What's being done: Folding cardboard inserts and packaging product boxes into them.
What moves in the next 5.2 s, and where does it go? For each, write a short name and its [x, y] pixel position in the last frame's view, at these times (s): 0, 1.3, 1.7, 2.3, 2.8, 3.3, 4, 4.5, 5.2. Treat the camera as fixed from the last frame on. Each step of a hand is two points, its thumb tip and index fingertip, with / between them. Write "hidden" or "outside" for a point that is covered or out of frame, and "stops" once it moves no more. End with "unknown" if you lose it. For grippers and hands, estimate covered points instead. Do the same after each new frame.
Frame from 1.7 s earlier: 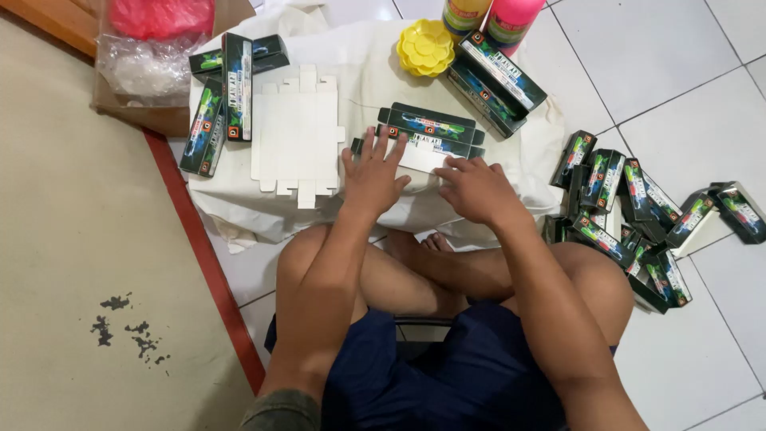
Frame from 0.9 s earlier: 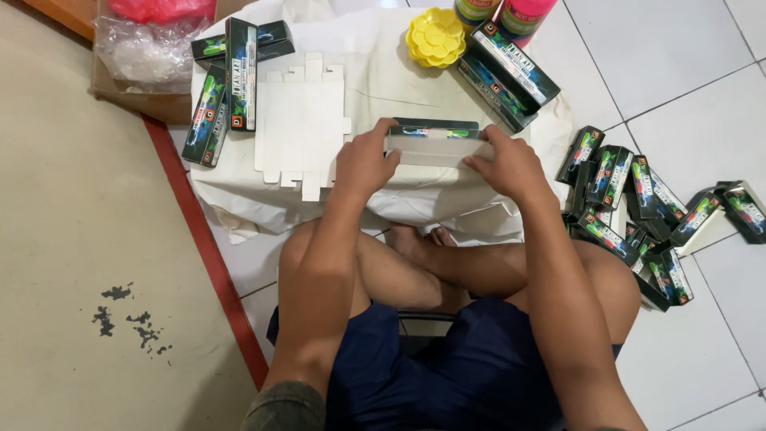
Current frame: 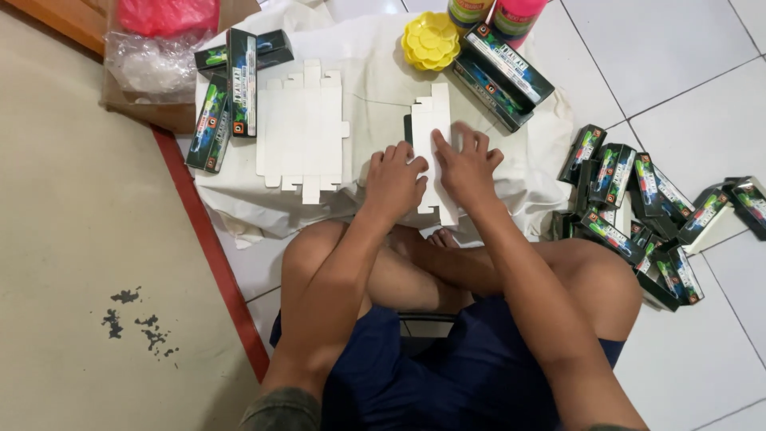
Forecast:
printed cardboard box blank with white reverse: [431, 150] [425, 144] [422, 142] [420, 148] [423, 145] [418, 143] [421, 145] [419, 140] [417, 139]
left hand: [424, 181]/[422, 172] [435, 183]/[421, 131] [430, 184]/[423, 136] [439, 188]/[422, 137] [434, 188]/[424, 131] [429, 186]/[421, 127] [439, 192]/[423, 128] [433, 188]/[421, 126] [432, 175]/[419, 124]
right hand: [440, 154]/[435, 135] [434, 175]/[446, 159] [423, 131]/[430, 119] [423, 126]/[430, 112] [434, 171]/[445, 155] [418, 145]/[432, 129] [426, 144]/[435, 123] [423, 156]/[439, 136] [426, 163]/[440, 145]

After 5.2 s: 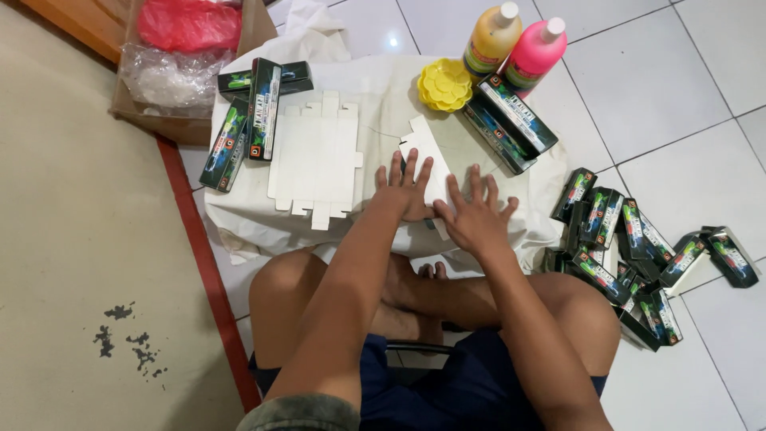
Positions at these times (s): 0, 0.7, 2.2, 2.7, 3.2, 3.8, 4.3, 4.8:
printed cardboard box blank with white reverse: [429, 174] [432, 174] [431, 183] [433, 192] [428, 182] [431, 178] [427, 167] [433, 163]
left hand: [441, 209]/[430, 159] [446, 212]/[428, 163] [407, 221]/[398, 181] [397, 203]/[405, 198] [389, 200]/[399, 191] [389, 192]/[385, 140] [403, 170]/[371, 116] [395, 176]/[380, 125]
right hand: [438, 199]/[451, 181] [440, 223]/[460, 203] [424, 220]/[426, 195] [468, 223]/[471, 187] [469, 208]/[460, 194] [476, 198]/[470, 180] [474, 190]/[471, 170] [464, 182]/[460, 152]

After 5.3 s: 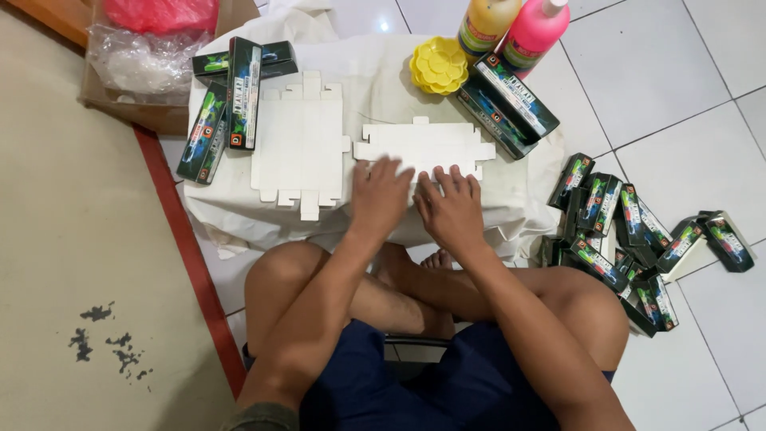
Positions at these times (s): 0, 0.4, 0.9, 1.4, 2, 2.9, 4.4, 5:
printed cardboard box blank with white reverse: [423, 152] [425, 157] [423, 155] [416, 166] [422, 198] [421, 196] [417, 194] [430, 186]
left hand: [407, 185]/[414, 174] [415, 203]/[416, 179] [411, 212]/[419, 187] [418, 232]/[422, 195] [425, 194]/[424, 162] [427, 189]/[422, 156] [425, 198]/[425, 159] [428, 188]/[402, 160]
right hand: [416, 196]/[421, 176] [422, 200]/[424, 180] [427, 207]/[431, 183] [428, 200]/[434, 190] [449, 190]/[427, 169] [421, 183]/[429, 157] [413, 176]/[419, 150] [460, 199]/[468, 175]

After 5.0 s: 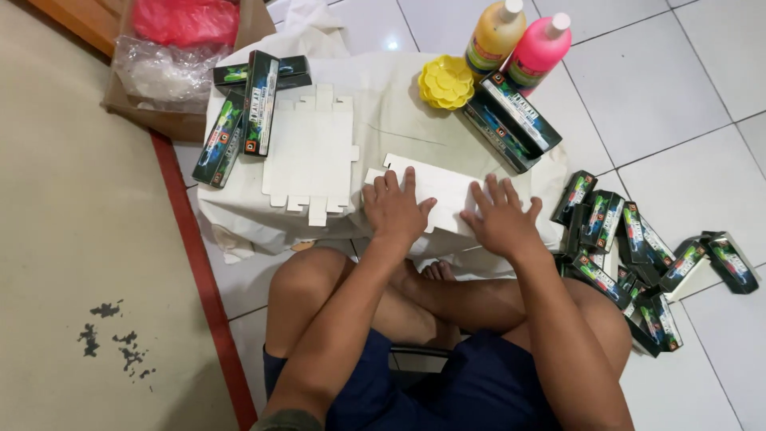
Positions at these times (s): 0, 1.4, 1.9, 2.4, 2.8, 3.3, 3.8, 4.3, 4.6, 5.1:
printed cardboard box blank with white reverse: [437, 198] [432, 209] [430, 198] [428, 188] [426, 184] [427, 185] [429, 190] [419, 198] [434, 160] [447, 214]
left hand: [435, 198]/[409, 171] [432, 224]/[422, 190] [430, 218]/[428, 187] [428, 214]/[427, 178] [426, 220]/[425, 178] [422, 217]/[429, 177] [421, 217]/[428, 177] [427, 236]/[411, 183] [412, 254]/[379, 205] [423, 246]/[415, 231]
right hand: [466, 210]/[474, 187] [442, 234]/[459, 212] [431, 217]/[443, 192] [425, 217]/[438, 186] [420, 214]/[437, 184] [419, 208]/[436, 179] [423, 210]/[435, 180] [448, 206]/[454, 180] [467, 191]/[467, 180] [448, 252]/[474, 233]

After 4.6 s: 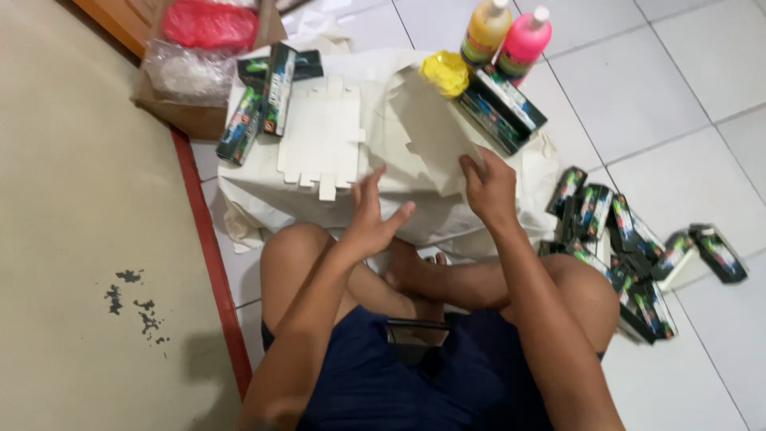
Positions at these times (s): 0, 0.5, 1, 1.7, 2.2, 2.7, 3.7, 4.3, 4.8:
printed cardboard box blank with white reverse: [433, 129] [445, 178] [439, 179] [427, 191] [417, 184] [387, 195] [383, 186] [378, 180] [386, 190]
left hand: [414, 208]/[385, 170] [424, 210]/[417, 199] [416, 200]/[415, 194] [420, 197]/[421, 192] [415, 200]/[414, 177] [382, 160]/[379, 158] [385, 166]/[385, 166] [388, 169]/[386, 169] [348, 148]/[359, 144]
right hand: [463, 157]/[463, 147] [446, 210]/[470, 195] [433, 202]/[449, 197] [442, 200]/[443, 180] [426, 205]/[419, 201] [407, 226]/[407, 227] [406, 217]/[410, 226] [401, 212]/[407, 223] [411, 223]/[410, 225]

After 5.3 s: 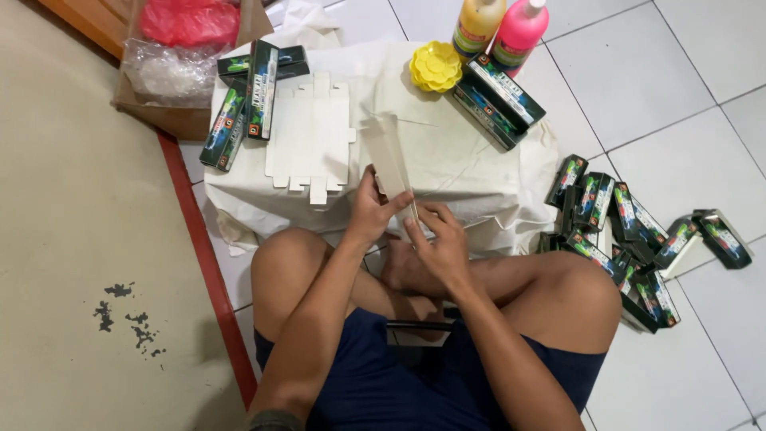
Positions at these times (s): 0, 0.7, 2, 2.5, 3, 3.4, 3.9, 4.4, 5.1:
printed cardboard box blank with white reverse: [389, 168] [418, 191] [427, 228] [427, 219] [426, 204] [433, 156] [421, 160] [421, 154] [420, 149]
left hand: [412, 195]/[392, 169] [404, 193]/[394, 188] [398, 193]/[397, 174] [400, 187]/[400, 174] [382, 174]/[384, 170] [385, 175]/[373, 158] [403, 218]/[408, 196] [407, 217]/[413, 200] [405, 189]/[407, 180]
right hand: [408, 220]/[407, 206] [436, 202]/[445, 189] [465, 196]/[470, 190] [466, 194]/[469, 185] [443, 212]/[460, 183] [447, 177]/[454, 173] [455, 172]/[479, 152] [443, 197]/[441, 192] [434, 206]/[437, 191]

